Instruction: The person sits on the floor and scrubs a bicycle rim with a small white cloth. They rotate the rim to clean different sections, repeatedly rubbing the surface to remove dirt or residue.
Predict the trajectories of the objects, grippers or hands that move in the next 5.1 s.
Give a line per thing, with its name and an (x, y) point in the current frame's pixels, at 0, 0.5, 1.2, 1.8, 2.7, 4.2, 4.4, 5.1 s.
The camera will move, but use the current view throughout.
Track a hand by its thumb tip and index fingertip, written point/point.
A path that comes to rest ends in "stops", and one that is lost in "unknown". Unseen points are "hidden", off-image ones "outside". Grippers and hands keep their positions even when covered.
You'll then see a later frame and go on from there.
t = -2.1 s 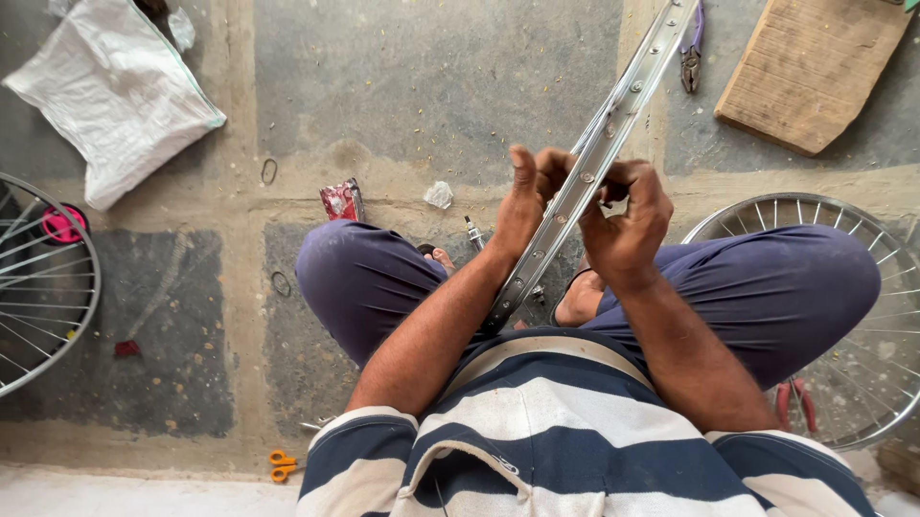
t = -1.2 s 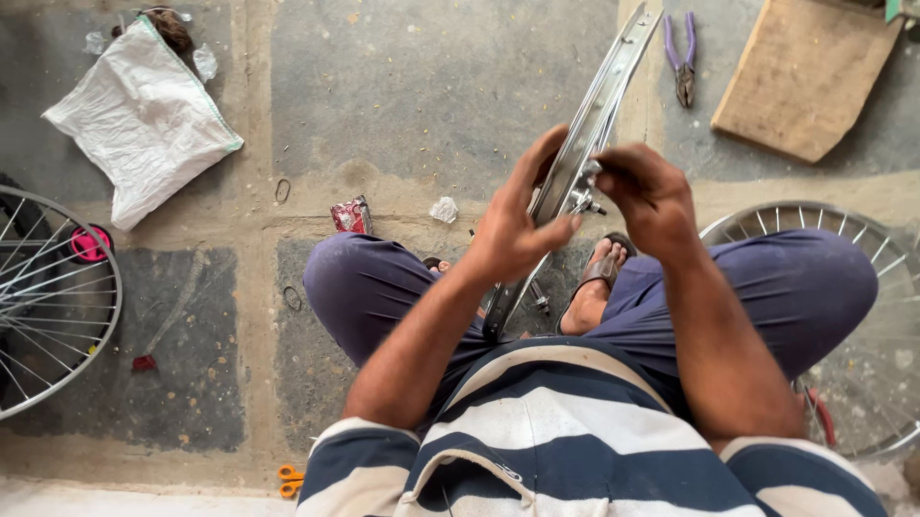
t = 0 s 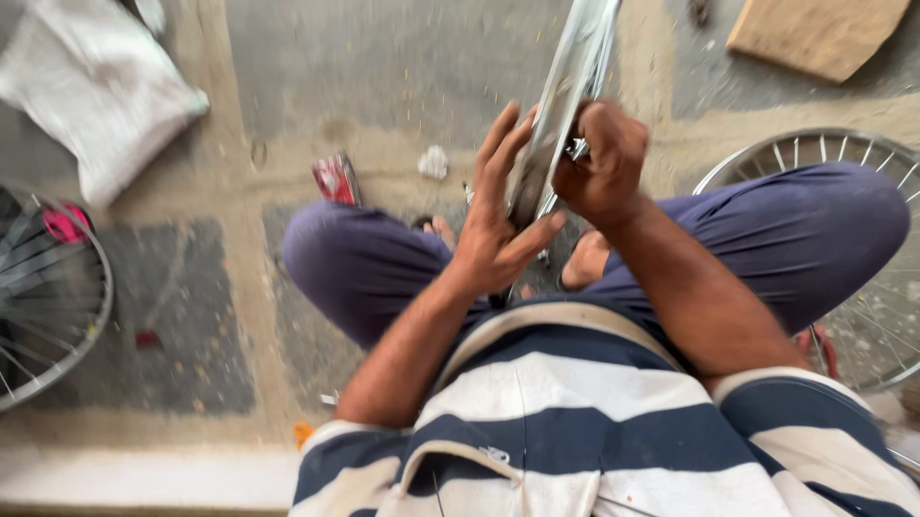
silver spoked bicycle wheel rim: (563, 115) (553, 120) (554, 91) (549, 92) (566, 99) (551, 114) (562, 137) (564, 109)
left hand: (559, 216)/(519, 135) (573, 217)/(519, 132) (557, 224)/(510, 131) (554, 228)/(507, 136) (565, 229)/(519, 142) (557, 210)/(514, 115) (573, 211)/(519, 136) (565, 221)/(494, 124)
right hand: (540, 143)/(548, 114) (574, 145)/(544, 96) (528, 149)/(520, 124) (552, 173)/(555, 128) (521, 160)/(525, 118) (575, 134)/(579, 114) (605, 109)/(595, 93) (538, 146)/(539, 125)

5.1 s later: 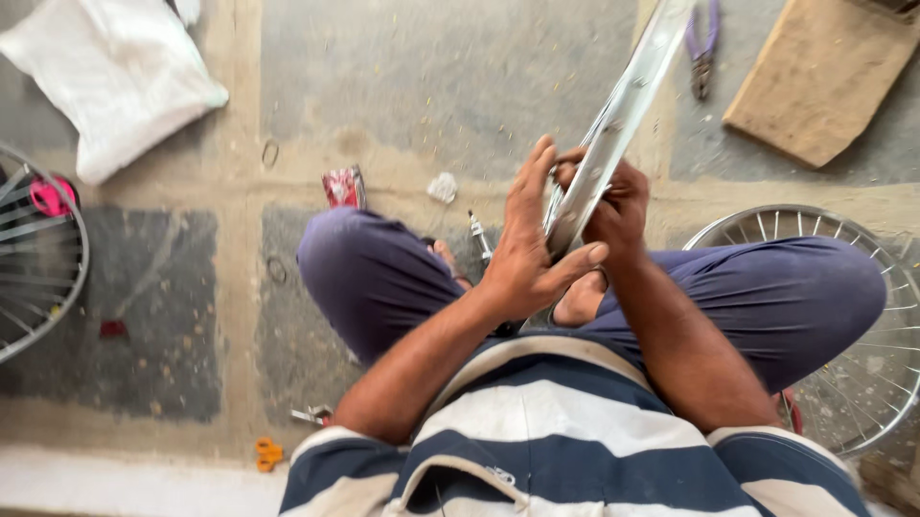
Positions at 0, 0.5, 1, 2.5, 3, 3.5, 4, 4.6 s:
left hand: (600, 252)/(544, 150) (600, 260)/(542, 153) (604, 258)/(542, 154) (604, 263)/(552, 157) (601, 257)/(554, 165) (596, 262)/(542, 163) (600, 260)/(551, 162) (598, 257)/(543, 164)
right hand: (569, 178)/(572, 158) (573, 188)/(606, 190) (575, 193)/(601, 158) (575, 179)/(605, 160) (586, 200)/(572, 168) (574, 201)/(598, 178) (581, 193)/(608, 163) (585, 197)/(561, 166)

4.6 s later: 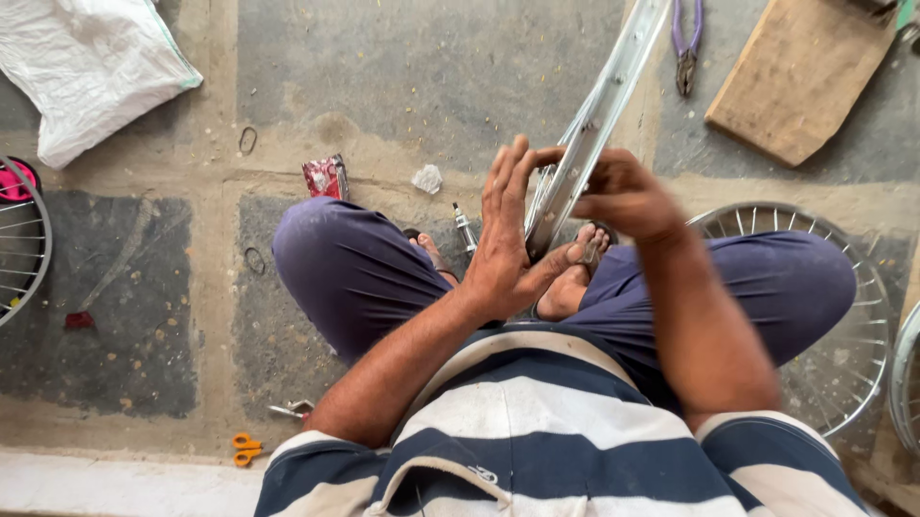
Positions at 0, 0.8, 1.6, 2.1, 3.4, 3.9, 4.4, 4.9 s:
silver spoked bicycle wheel rim: (592, 132) (590, 132) (598, 131) (593, 133) (585, 136) (558, 154) (565, 154) (571, 163)
left hand: (580, 249)/(525, 154) (576, 248)/(543, 166) (579, 250)/(552, 171) (578, 256)/(551, 172) (568, 233)/(563, 130) (548, 132)/(579, 130) (558, 150)/(580, 143) (556, 155)/(585, 145)
right hand: (567, 187)/(544, 155) (597, 188)/(588, 173) (559, 205)/(543, 167) (595, 202)/(555, 172) (594, 168)/(598, 144) (566, 176)/(580, 127) (557, 131)/(596, 126) (570, 140)/(594, 137)

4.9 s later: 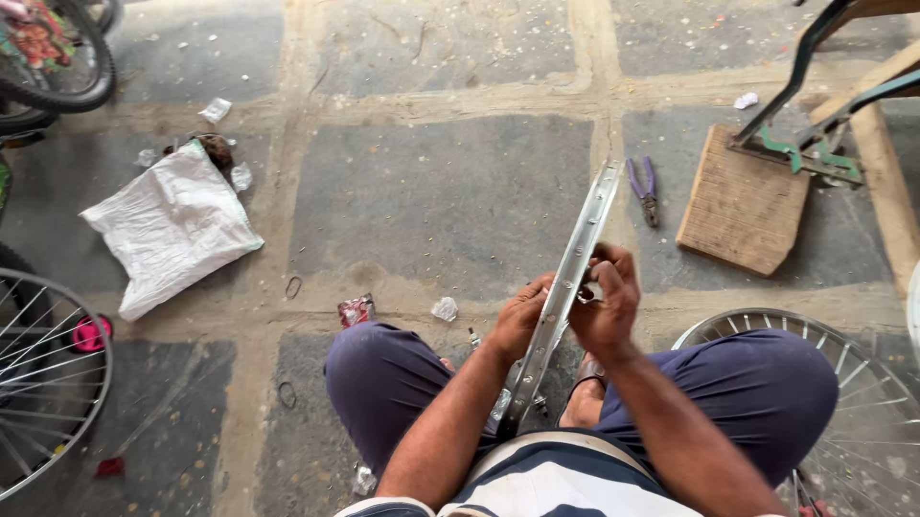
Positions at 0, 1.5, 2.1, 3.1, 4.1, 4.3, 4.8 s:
silver spoked bicycle wheel rim: (565, 294) (573, 296) (585, 294) stops
left hand: (554, 290)/(575, 282) (571, 298)/(593, 305) (568, 304)/(593, 299) (581, 300)/(601, 320) (572, 298)/(594, 316) (540, 289)/(578, 282) (531, 262)/(551, 245)
right hand: (562, 277)/(578, 274) (582, 331)/(570, 289) (581, 324)/(576, 287) (594, 330)/(579, 288) (579, 328)/(564, 279) (567, 320)/(566, 288) (579, 311)/(592, 302)

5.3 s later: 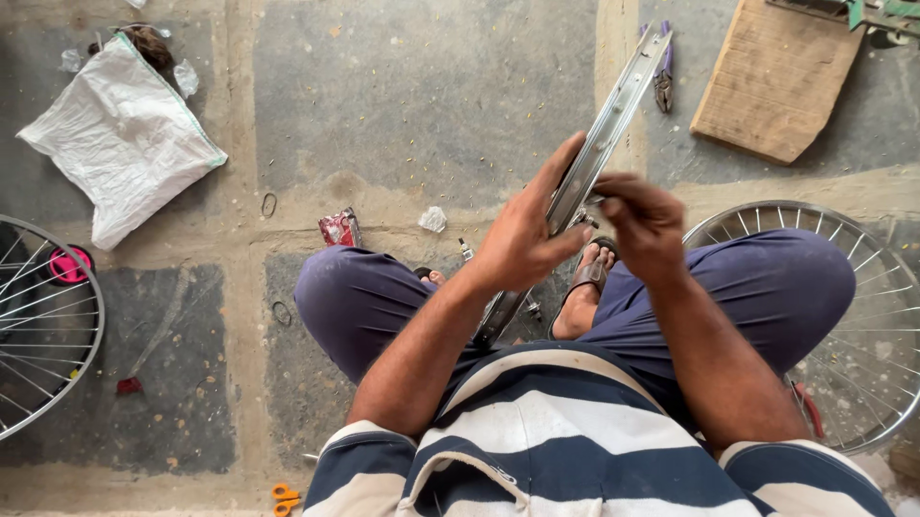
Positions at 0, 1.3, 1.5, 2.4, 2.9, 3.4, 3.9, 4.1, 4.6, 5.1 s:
silver spoked bicycle wheel rim: (582, 180) (572, 192) (566, 189) (570, 195) (569, 192) (566, 197) (587, 191) (588, 182) (573, 188) (583, 175)
left hand: (584, 234)/(571, 132) (544, 188)/(578, 179) (550, 197)/(563, 199) (550, 190)/(578, 182) (520, 182)/(578, 177) (542, 213)/(569, 197) (559, 218)/(582, 192) (526, 206)/(568, 193) (551, 214)/(550, 153) (580, 262)/(558, 168)
right hand: (607, 201)/(598, 187) (563, 221)/(565, 186) (550, 190)/(584, 193) (557, 205)/(584, 207) (569, 228)/(553, 193) (555, 225)/(574, 199) (568, 238)/(550, 205) (551, 226)/(562, 200) (565, 247)/(565, 220) (594, 203)/(599, 181)

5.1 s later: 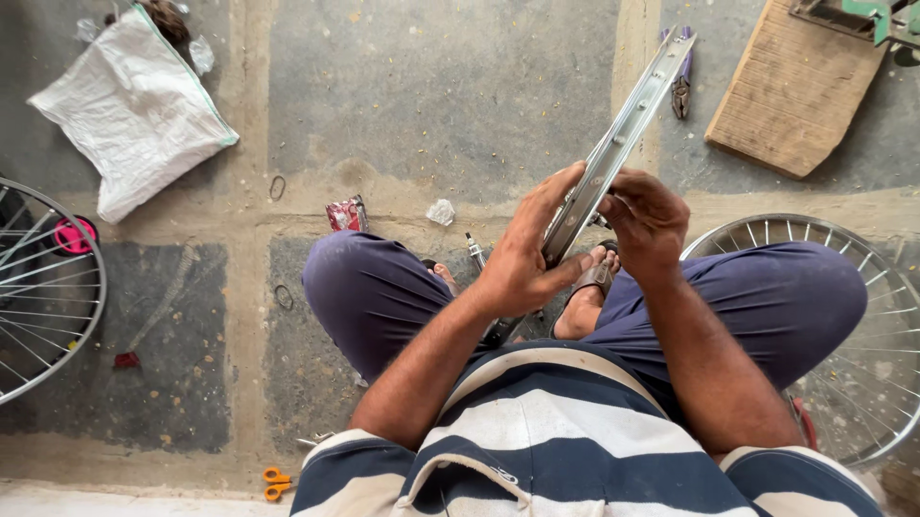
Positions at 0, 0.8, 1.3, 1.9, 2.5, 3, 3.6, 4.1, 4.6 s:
silver spoked bicycle wheel rim: (597, 175) (583, 180) (586, 162) (590, 158) (594, 159) (595, 155) (596, 153) (577, 162) (584, 162)
left hand: (589, 262)/(572, 166) (578, 261)/(542, 177) (578, 264)/(551, 182) (584, 263)/(555, 183) (587, 269)/(556, 187) (581, 269)/(554, 187) (581, 269)/(552, 186) stops
right hand: (605, 204)/(612, 182) (583, 211)/(576, 186) (566, 221)/(565, 185) (558, 188)/(558, 160) (569, 193)/(590, 194) (579, 222)/(571, 170) (564, 188)/(596, 198) (582, 188)/(561, 170) (567, 206)/(570, 174)

